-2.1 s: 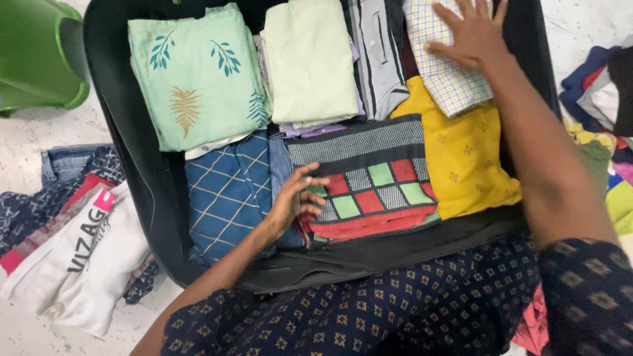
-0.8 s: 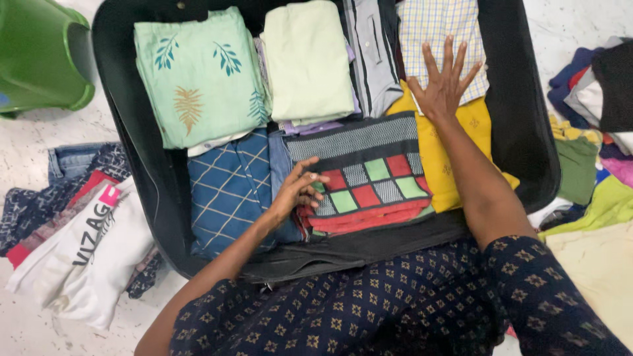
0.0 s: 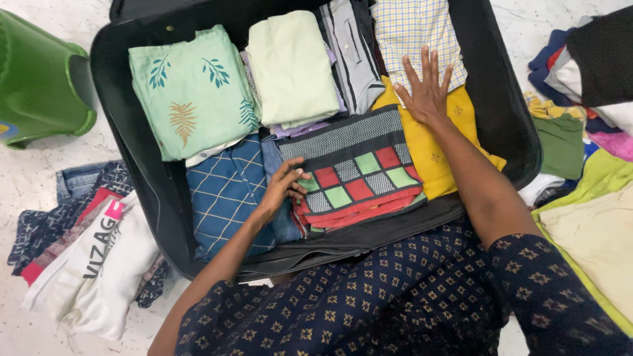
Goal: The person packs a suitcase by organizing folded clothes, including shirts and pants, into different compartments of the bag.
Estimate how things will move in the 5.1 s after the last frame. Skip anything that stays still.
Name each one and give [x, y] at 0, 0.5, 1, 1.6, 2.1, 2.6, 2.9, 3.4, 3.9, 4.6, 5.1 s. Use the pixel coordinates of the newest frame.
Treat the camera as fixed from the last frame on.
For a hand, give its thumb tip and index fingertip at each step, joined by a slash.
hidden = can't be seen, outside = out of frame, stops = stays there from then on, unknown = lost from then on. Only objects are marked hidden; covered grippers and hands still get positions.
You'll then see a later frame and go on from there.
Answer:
olive green garment: [560, 145] [560, 145] [560, 145] [543, 132] [582, 108] [426, 133] [334, 148] [327, 149] [323, 174] [333, 143] [339, 144]
left hand: [299, 171]/[302, 160] [297, 167]/[302, 161] [295, 173]/[301, 167] [295, 174]/[300, 169] [295, 173]/[301, 168] [288, 169]/[297, 167] [270, 159]/[295, 163] [284, 166]/[298, 170] [282, 164]/[296, 168] stops
right hand: [395, 86]/[405, 57] [409, 97]/[413, 70] [608, 115]/[604, 111] [560, 141]/[582, 143] [618, 103]/outside unknown

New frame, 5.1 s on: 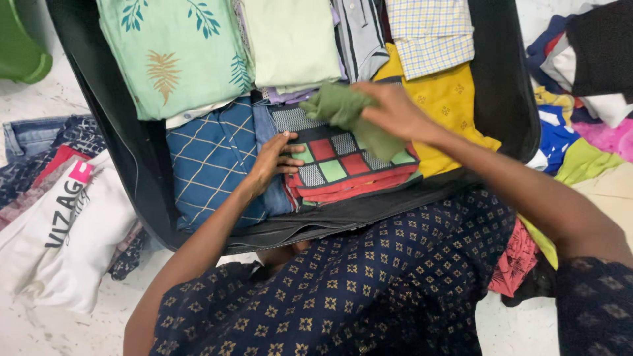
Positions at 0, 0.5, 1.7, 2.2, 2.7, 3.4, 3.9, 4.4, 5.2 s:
olive green garment: [354, 117] hidden [435, 7] [432, 14] stops
left hand: [285, 134]/[296, 136] [287, 132]/[297, 136] [285, 134]/[295, 136] [291, 137]/[299, 139] [288, 136]/[295, 138] [288, 137]/[297, 138] [288, 138]/[296, 139] [288, 142]/[289, 135] [300, 167]/[283, 124]

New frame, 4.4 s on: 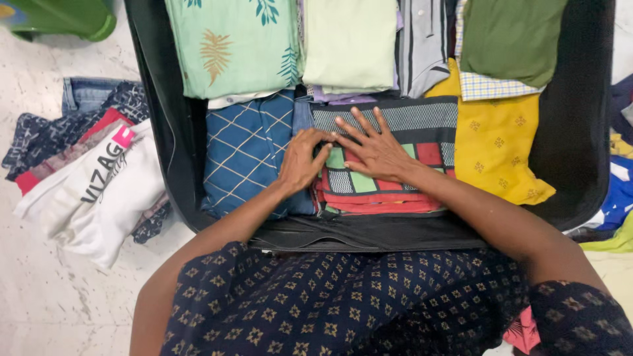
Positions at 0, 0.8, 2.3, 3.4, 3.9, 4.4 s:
left hand: [328, 147]/[330, 139] [333, 173]/[325, 127] [338, 168]/[326, 129] [341, 189]/[340, 138] [337, 184]/[338, 138] [335, 182]/[333, 143]
right hand: [344, 166]/[334, 133] [345, 157]/[341, 116] [346, 115]/[354, 79] [346, 119]/[359, 76] [335, 132]/[344, 88] [339, 131]/[344, 92]

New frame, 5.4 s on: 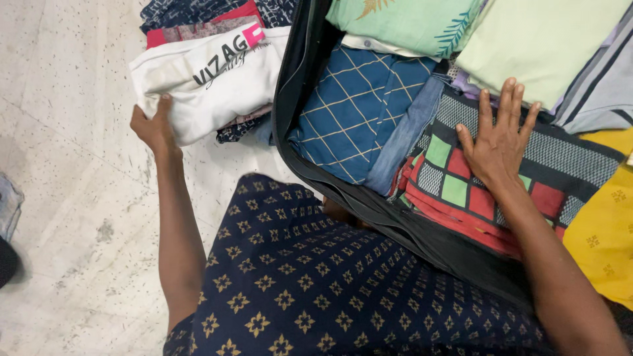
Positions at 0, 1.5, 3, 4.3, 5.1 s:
white VIZAG t-shirt: [210, 83] [486, 135] [484, 152] [484, 147] [484, 147]
left hand: [168, 97]/[158, 101] [452, 72]/[461, 84] [446, 114]/[456, 81] [455, 159]/[475, 117] [447, 160]/[459, 92]
right hand: [457, 127]/[485, 90] [617, 129]/[549, 115] [555, 151]/[568, 146] [456, 149]/[488, 113] [447, 152]/[478, 115]

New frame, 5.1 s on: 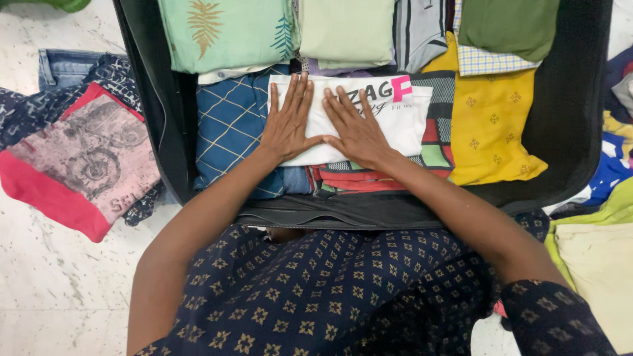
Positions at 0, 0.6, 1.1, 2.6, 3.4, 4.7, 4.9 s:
white VIZAG t-shirt: [348, 118] [348, 118] [348, 118] [348, 118] [348, 118] [371, 104] [369, 104]
left hand: [330, 140]/[308, 80] [333, 142]/[310, 83] [349, 159]/[352, 109] [353, 166]/[365, 131] [306, 100]/[305, 69] [314, 105]/[321, 77] [316, 102]/[317, 81]
right hand: [326, 134]/[332, 93] [363, 99]/[381, 63] [362, 99]/[381, 62] [366, 97]/[382, 61] [338, 121]/[339, 76] [364, 102]/[345, 87] [362, 102]/[346, 88]

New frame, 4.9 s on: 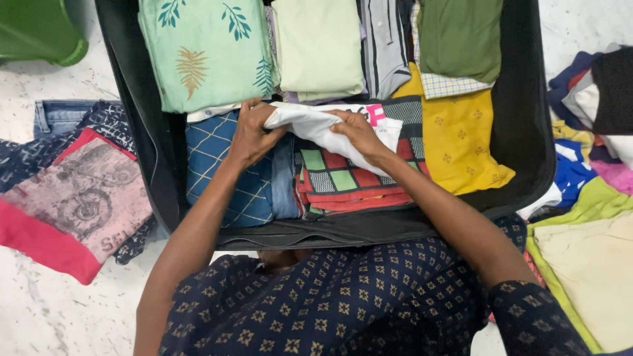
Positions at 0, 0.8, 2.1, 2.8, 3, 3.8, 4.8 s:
white VIZAG t-shirt: [338, 131] [362, 125] [396, 32] stops
left hand: [290, 132]/[289, 113] [277, 109]/[270, 82] [297, 130]/[297, 117] [300, 140]/[297, 126] [300, 142]/[298, 126] [301, 152]/[299, 123] [299, 153]/[298, 124]
right hand: [332, 129]/[317, 117] [381, 97]/[371, 91] [368, 100]/[371, 62] [375, 89]/[373, 60] [371, 96]/[374, 64] [343, 116]/[360, 80] [368, 96]/[373, 96]

